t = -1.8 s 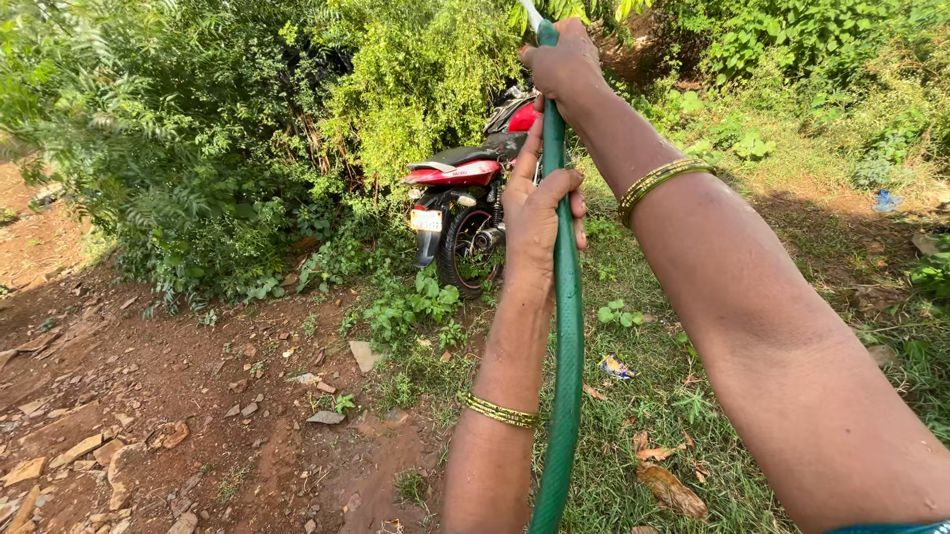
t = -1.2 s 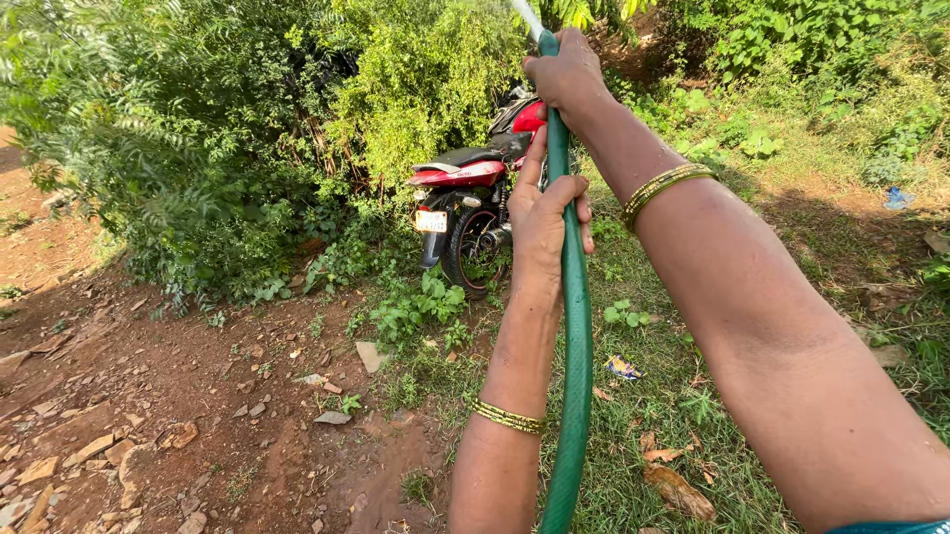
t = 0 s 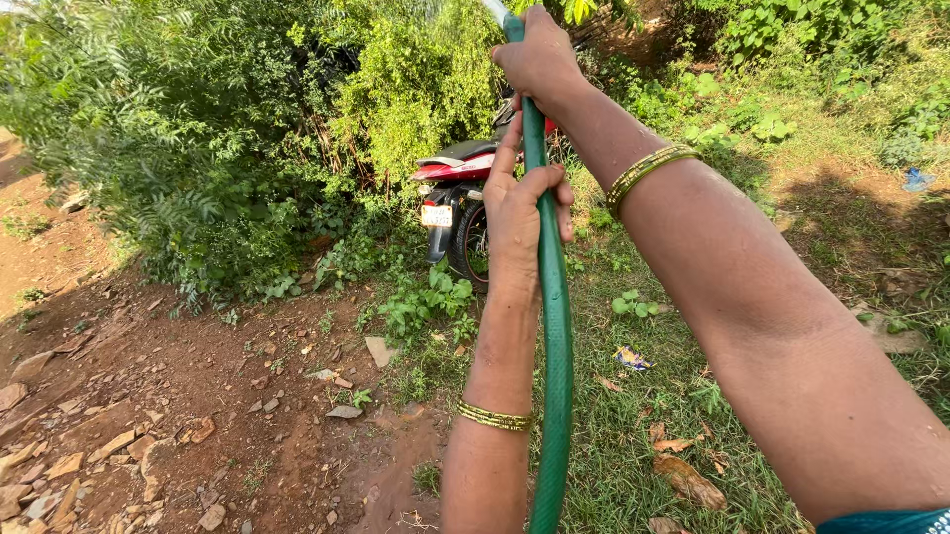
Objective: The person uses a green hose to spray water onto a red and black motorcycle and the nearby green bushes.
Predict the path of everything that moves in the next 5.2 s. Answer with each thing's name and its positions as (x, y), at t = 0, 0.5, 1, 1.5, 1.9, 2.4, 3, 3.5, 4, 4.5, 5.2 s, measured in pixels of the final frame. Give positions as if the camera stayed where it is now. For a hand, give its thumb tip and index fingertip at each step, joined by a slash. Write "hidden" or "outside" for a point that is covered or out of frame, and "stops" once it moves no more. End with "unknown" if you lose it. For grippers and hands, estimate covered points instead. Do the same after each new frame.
left hand: (556, 168)/(524, 108) (543, 135)/(520, 83) (543, 125)/(519, 80) (555, 129)/(527, 82) (555, 133)/(531, 87) (559, 134)/(538, 94) (563, 137)/(542, 95) (564, 147)/(542, 107) (563, 157)/(544, 117) (566, 165)/(550, 126) (569, 171)/(550, 133)
right hand: (497, 50)/(517, 31) (492, 17)/(498, 45) (488, 19)/(512, 26) (501, 15)/(519, 38) (500, 8)/(532, 2) (512, 22)/(536, 29) (519, 33)/(544, 43) (526, 37)/(542, 44) (536, 46)/(547, 56) (535, 52)/(549, 59) (545, 63)/(557, 72)

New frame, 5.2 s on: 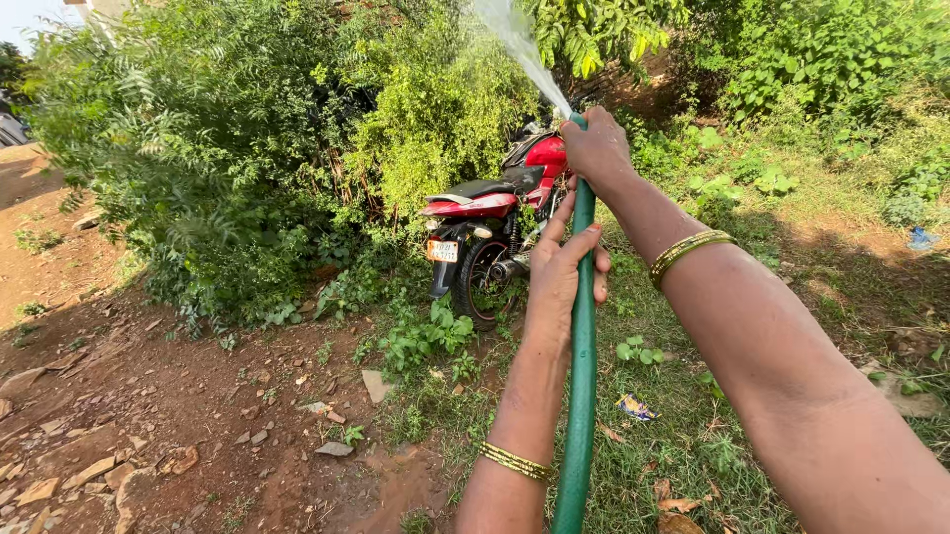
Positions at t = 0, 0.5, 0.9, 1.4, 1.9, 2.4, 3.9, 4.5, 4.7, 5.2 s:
green garden hose: (583, 326) (586, 329) (592, 335) (589, 332) (606, 333) (646, 318) (731, 191) (749, 160) (746, 159) (735, 182)
left hand: (596, 229)/(575, 190) (599, 233)/(581, 195) (600, 238)/(579, 198) (596, 239)/(576, 198) (617, 241)/(597, 200) (675, 227)/(656, 183) (783, 93)/(747, 51) (816, 57)/(784, 12) (817, 53)/(781, 11) (803, 72)/(765, 38)
right hand: (568, 124)/(579, 131) (569, 124)/(580, 131) (568, 128)/(583, 130) (565, 132)/(578, 137) (591, 132)/(603, 139) (653, 98)/(662, 110) outside outside outside outside

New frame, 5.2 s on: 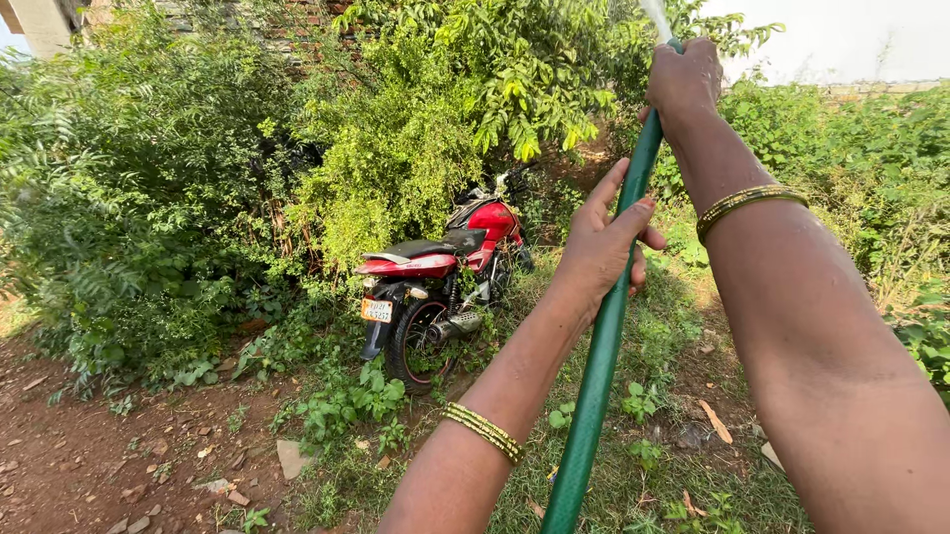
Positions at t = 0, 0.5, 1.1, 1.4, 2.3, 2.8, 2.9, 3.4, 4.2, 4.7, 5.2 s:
green garden hose: (616, 288) (608, 288) (579, 279) (549, 267) (556, 268) (550, 264) (551, 264) (549, 261) (556, 271) (559, 276) (554, 281)
left hand: (652, 201)/(627, 162) (634, 208)/(604, 170) (604, 234)/(565, 173) (563, 200)/(528, 148) (569, 208)/(534, 158) (567, 208)/(532, 154) (566, 207)/(533, 154) (569, 200)/(537, 147) (576, 219)/(543, 160) (582, 224)/(546, 165) (577, 228)/(546, 169)
right hand: (664, 51)/(673, 55) (634, 55)/(641, 59) (597, 42)/(602, 49) (560, 26)/(571, 26) (556, 44)/(571, 34) (559, 31)/(572, 29) (559, 29)/(574, 24) (570, 17)/(573, 21) (579, 21)/(580, 41) (589, 20)/(584, 44) (592, 33)/(587, 49)

